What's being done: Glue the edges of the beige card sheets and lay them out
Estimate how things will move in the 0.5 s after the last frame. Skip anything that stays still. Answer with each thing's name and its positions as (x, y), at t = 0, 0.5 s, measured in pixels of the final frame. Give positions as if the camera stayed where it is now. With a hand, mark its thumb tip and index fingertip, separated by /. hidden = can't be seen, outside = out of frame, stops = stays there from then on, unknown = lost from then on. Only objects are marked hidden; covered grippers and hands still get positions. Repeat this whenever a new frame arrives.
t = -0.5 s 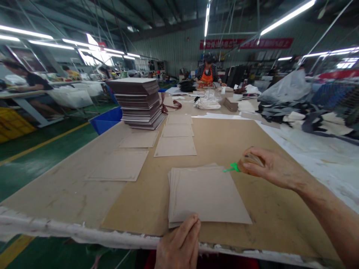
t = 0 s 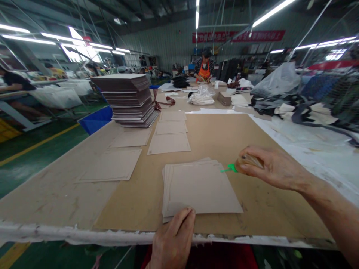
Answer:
glue bottle with green nozzle: (246, 164) (273, 196)
right hand: (240, 165)/(242, 162) (268, 201)/(262, 194)

